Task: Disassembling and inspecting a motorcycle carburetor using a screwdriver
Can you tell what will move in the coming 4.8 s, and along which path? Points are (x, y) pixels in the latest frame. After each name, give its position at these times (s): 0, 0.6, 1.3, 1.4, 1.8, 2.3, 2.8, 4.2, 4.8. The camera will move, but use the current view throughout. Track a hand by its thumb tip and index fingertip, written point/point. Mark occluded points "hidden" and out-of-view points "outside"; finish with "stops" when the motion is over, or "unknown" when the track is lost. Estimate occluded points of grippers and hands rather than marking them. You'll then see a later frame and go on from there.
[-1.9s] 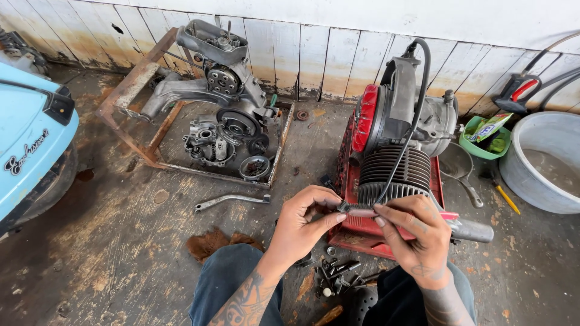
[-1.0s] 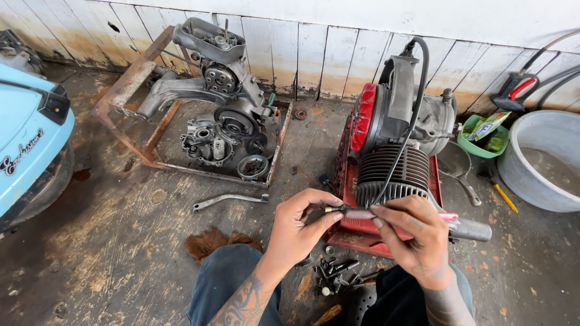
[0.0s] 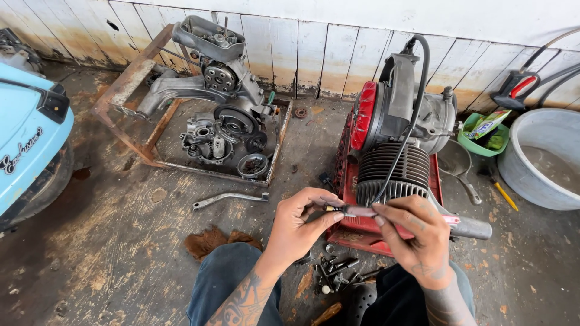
small brass-tipped choke valve: (340, 209) (342, 210) (333, 197) (340, 203) (343, 199) (342, 199) (339, 199) (347, 209) (343, 207)
left hand: (340, 219)/(337, 201) (337, 217)/(334, 199) (321, 197)/(328, 188) (327, 203)/(332, 195) (331, 206)/(336, 191) (329, 206)/(334, 190) (327, 207)/(331, 192) (336, 216)/(339, 203) (335, 210)/(343, 202)

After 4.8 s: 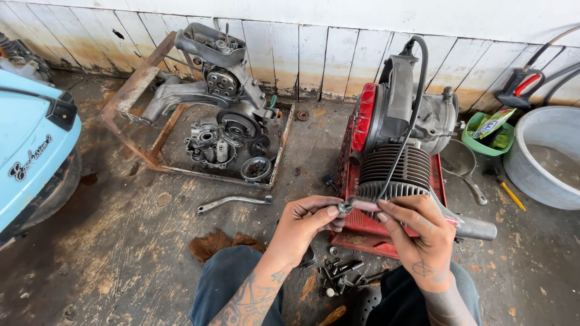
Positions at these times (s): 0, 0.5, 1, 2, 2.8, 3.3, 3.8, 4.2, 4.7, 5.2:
pink toothbrush: (370, 206) (363, 211) (317, 242) (356, 209) (347, 215) stops
small brass-tipped choke valve: (343, 208) (338, 207) (301, 199) (293, 216) (255, 224) (242, 210) (327, 277) (311, 258) (313, 253) (318, 250)
grey metal carburetor body: hidden hidden (266, 268) (266, 268) (266, 268) (266, 268) (266, 268) (266, 268) (260, 277) (259, 278)
left hand: (335, 212)/(343, 203) (328, 209)/(338, 204) (293, 205)/(303, 192) (285, 222)/(292, 211) (246, 228)/(254, 217) (237, 217)/(242, 212) (315, 277)/(321, 275) (303, 261)/(307, 262) (257, 288)/(259, 268) (249, 280)/(260, 251)
right hand: (381, 217)/(381, 205) (376, 221)/(374, 208) (327, 245)/(328, 241) (369, 221)/(366, 210) outside outside (338, 289)/(338, 259) (311, 269)/(307, 251) (314, 258)/(314, 247) (317, 257)/(320, 247)

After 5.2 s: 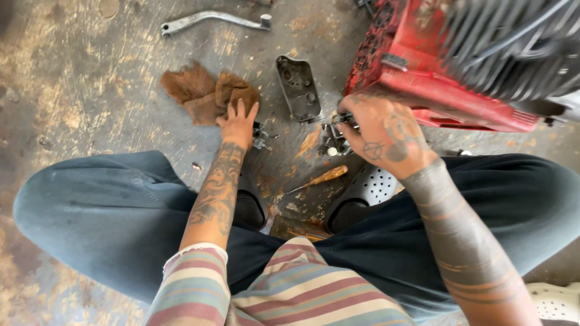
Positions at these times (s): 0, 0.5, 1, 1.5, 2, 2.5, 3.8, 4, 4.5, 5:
small brass-tipped choke valve: (343, 119) (348, 116) (355, 107) (386, 81) (393, 86) (364, 99) (424, 134) (420, 141) (407, 139) (403, 132)
grey metal carburetor body: (257, 136) (257, 136) (256, 141) (317, 134) (316, 163) (252, 143) (324, 141) (323, 141) (318, 143) (315, 142)
left hand: (244, 137)/(255, 104) (242, 140)/(252, 115) (248, 150)/(249, 124) (301, 158)/(312, 85) (320, 201)/(318, 75) (239, 153)/(261, 71) (333, 166)/(326, 57) (335, 166)/(323, 58) (333, 169)/(322, 62) (336, 165)/(321, 61)
right hand: (340, 127)/(346, 114) (349, 125)/(351, 111) (354, 118)/(357, 102) (381, 91)/(376, 75) (398, 90)/(383, 79) (369, 108)/(359, 86) (406, 150)/(439, 131) (407, 156)/(439, 134) (401, 154)/(426, 132) (394, 145)/(419, 126)

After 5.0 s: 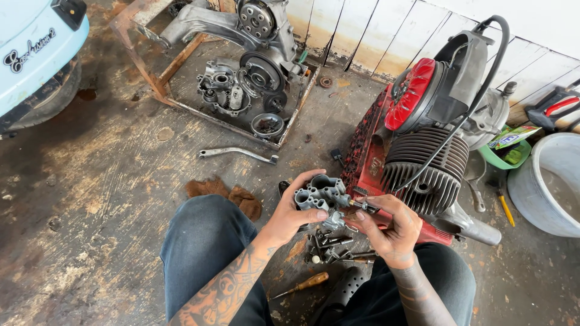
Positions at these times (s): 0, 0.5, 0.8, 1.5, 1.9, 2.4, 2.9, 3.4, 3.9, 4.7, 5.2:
small brass-tipped choke valve: (362, 206) (365, 205) (370, 206) (377, 209) (367, 211) (362, 206) (358, 206) (360, 207) (358, 206) stops
right hand: (358, 212)/(368, 203) (362, 210)/(372, 202) (366, 213)/(377, 206) (372, 216)/(386, 212) (364, 215)/(376, 208) (358, 211)/(371, 205) (356, 212)/(367, 205) (357, 213)/(361, 200) (356, 211)/(359, 202) (354, 213)/(358, 200) (352, 214)/(356, 205)

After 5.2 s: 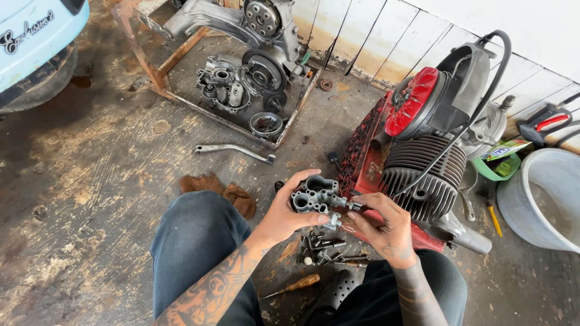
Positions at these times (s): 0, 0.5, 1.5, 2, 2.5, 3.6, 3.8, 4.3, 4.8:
small brass-tipped choke valve: (353, 206) (354, 209) (350, 207) (349, 206) (350, 203) (349, 197) (337, 176) hidden hidden
grey metal carburetor body: (317, 200) (318, 202) (317, 202) (317, 200) (317, 199) (317, 195) (310, 185) (323, 197) (351, 209)
left hand: (327, 223)/(319, 170) (328, 225)/(322, 172) (328, 227)/(322, 173) (328, 225)/(321, 172) (329, 223)/(321, 172) (328, 214)/(320, 168) (308, 189)/(306, 161) (306, 189)/(322, 177) (346, 224)/(330, 182)
right hand: (350, 212)/(355, 203) (346, 215)/(353, 203) (342, 216)/(350, 205) (340, 214)/(349, 204) (340, 212)/(349, 202) (354, 212)/(354, 187) (351, 218)/(344, 176) (305, 228)/(340, 190) (332, 219)/(374, 193)

